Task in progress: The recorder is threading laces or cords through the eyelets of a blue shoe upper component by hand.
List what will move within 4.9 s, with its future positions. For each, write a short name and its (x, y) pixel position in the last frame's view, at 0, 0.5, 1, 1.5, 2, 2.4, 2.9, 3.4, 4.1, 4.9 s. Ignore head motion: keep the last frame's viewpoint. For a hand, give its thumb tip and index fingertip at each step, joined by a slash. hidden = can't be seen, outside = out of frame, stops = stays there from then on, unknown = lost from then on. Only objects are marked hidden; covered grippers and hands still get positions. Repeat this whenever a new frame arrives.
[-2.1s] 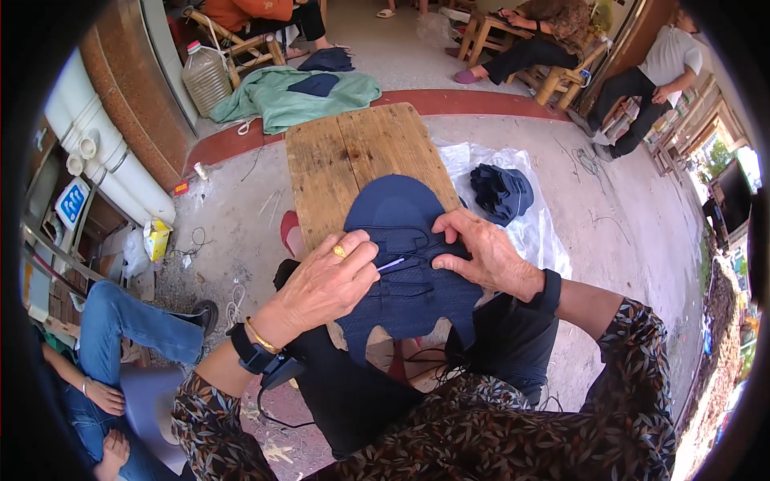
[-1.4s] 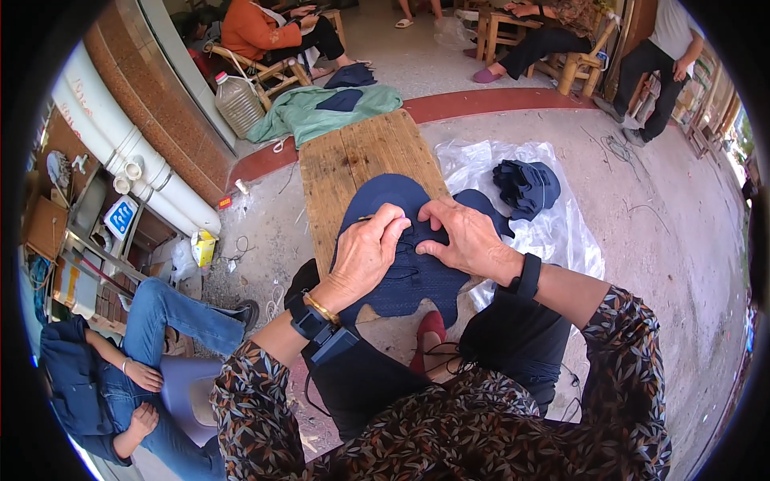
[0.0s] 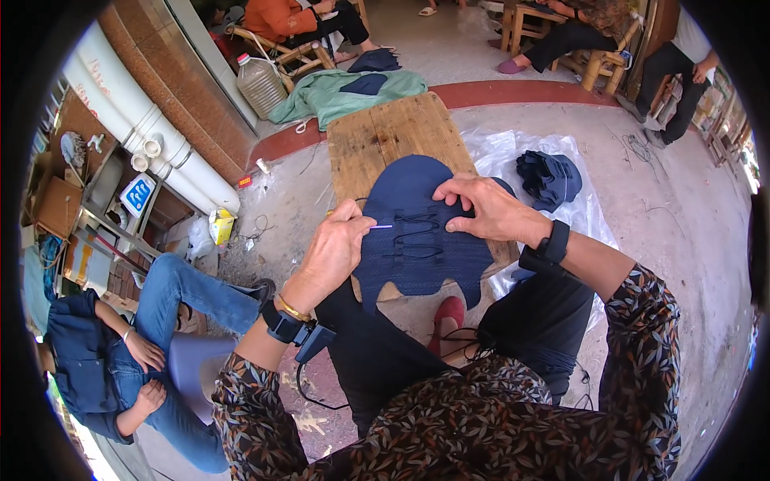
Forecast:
navy blue shoe upper: (417, 228) (423, 239) (429, 236) (426, 229) (425, 224) (429, 224) (425, 232) (429, 227) (432, 214) (435, 201)
purple lacing needle: (380, 227) (396, 247) (412, 238) (420, 231) (405, 238) (431, 228) (439, 235) (447, 209) (486, 217) (454, 212)
black lace cord: (416, 236) (420, 249) (424, 246) (422, 246) (419, 240) (416, 230) (415, 229) (425, 231) (437, 226) hidden
left hand: (362, 231)/(373, 224) (374, 257)/(387, 249) (399, 240)/(394, 238) (406, 231)/(400, 230) (433, 264)/(383, 178) (431, 264)/(387, 179) (435, 267)/(392, 184) (434, 264)/(392, 186) unknown
right hand: (451, 232)/(440, 201) (431, 240)/(433, 210) (436, 217)/(432, 205) (433, 227)/(426, 222) (437, 230)/(431, 223) (446, 227)/(442, 222) (452, 237)/(457, 226) (448, 207)/(452, 212) (480, 213)/(478, 228) (464, 209)/(459, 204)

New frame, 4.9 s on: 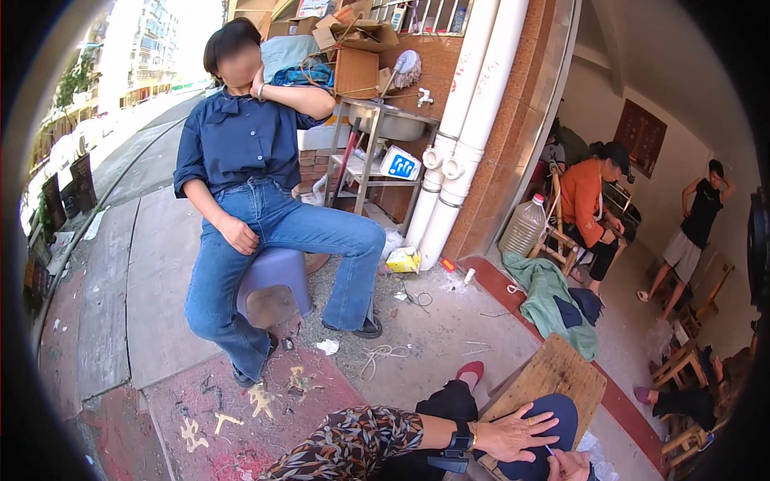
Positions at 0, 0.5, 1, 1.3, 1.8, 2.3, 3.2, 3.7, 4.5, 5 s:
navy blue shoe upper: (541, 435) (545, 433) (538, 449) (536, 435) (534, 439) (532, 436) (529, 432) (524, 431) (533, 434) (538, 432)
purple lacing needle: (550, 452) (552, 463) (548, 473) (546, 457) (543, 457) (537, 456) (517, 447) (515, 449) (515, 451) (537, 437)
black lace cord: hidden hidden hidden (543, 440) (536, 443) (532, 448) (524, 438) (521, 441) (534, 441) (527, 443)
left hand: (526, 460)/(553, 439) (529, 459)/(555, 438) (522, 460)/(552, 441) (520, 452)/(552, 419) (516, 462)/(548, 426) unknown
right hand: (557, 456)/(557, 451) (553, 471)/(557, 466) (558, 478)/(559, 472) (556, 464)/(558, 456) (555, 466)/(557, 457) (540, 464)/(547, 458) (524, 456)/(533, 452) (516, 460)/(529, 450) (539, 457)/(552, 445) (532, 450)/(539, 445)

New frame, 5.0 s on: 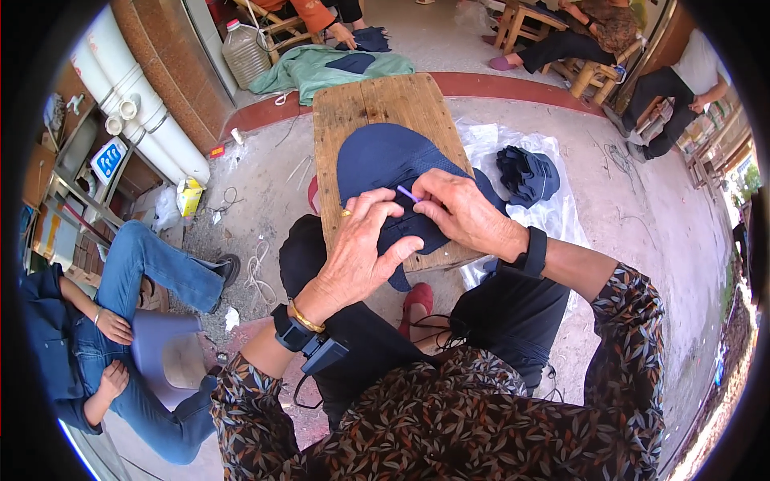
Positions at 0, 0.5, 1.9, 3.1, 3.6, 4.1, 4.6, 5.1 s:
navy blue shoe upper: (399, 190) (402, 193) hidden (413, 203) (405, 205) (406, 214) (404, 213) (410, 216)
purple lacing needle: (408, 194) (430, 226) (444, 162) (454, 171) (459, 174) (450, 165) (454, 161) (461, 159)
black lace cord: (405, 209) (410, 215) (427, 195) (441, 185) (444, 190) (437, 186) (439, 188) (446, 183)
left hand: (417, 244)/(394, 214) (424, 252)/(406, 181) unknown
right hand: (419, 209)/(421, 198) (426, 228)/(424, 221) (440, 168)/(430, 173) (449, 173)/(439, 167) (456, 170)/(444, 177) (446, 179)/(436, 174) (454, 181)/(455, 164) (451, 169)/(445, 170)

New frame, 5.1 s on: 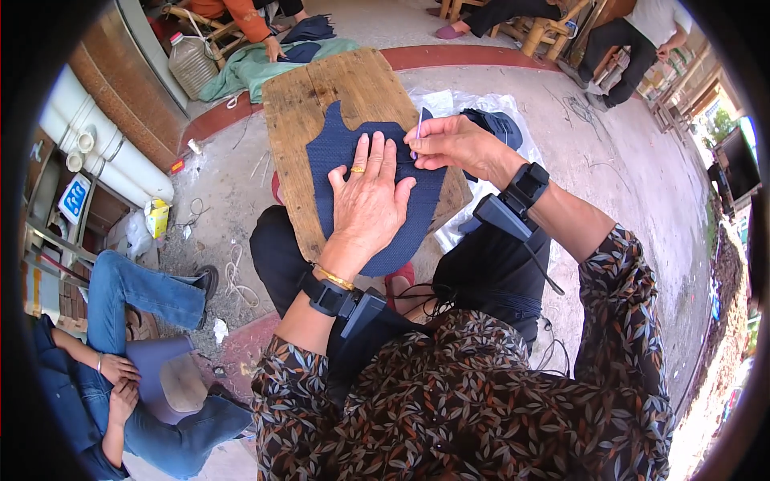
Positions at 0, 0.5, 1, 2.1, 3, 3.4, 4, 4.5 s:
navy blue shoe upper: (375, 192) (375, 190) (375, 187) (379, 195) (385, 206) stops
purple lacing needle: (419, 127) (419, 123) (407, 122) (419, 153) (392, 163) (401, 163) (399, 161) (382, 179)
black lace cord: (407, 154) (403, 149) (399, 151) (399, 166) (389, 185) (391, 189) (389, 192) (386, 198)
left hand: (407, 181)/(388, 143) (408, 181)/(388, 141) (407, 181)/(388, 142) (406, 186)/(388, 141) (372, 158)/(370, 154) (379, 167)/(374, 164) (374, 164)/(366, 161) (365, 190)/(355, 189)
right hand: (410, 139)/(404, 141) (409, 142)/(402, 142) (397, 140)/(403, 140) (441, 158)/(441, 155) (411, 159)/(415, 158) (406, 153)/(413, 149) (408, 183)/(408, 151) (416, 192)/(412, 157)

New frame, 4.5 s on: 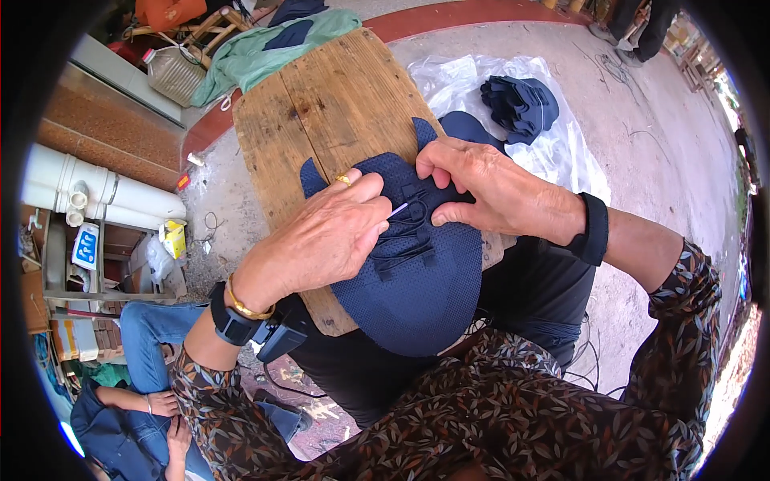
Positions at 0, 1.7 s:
purple lacing needle: (397, 210) (445, 211)
black lace cord: (404, 234) (400, 219)
left hand: (376, 227)/(364, 228) (377, 203)/(369, 202)
right hand: (441, 220)/(432, 178) (458, 178)/(448, 184)

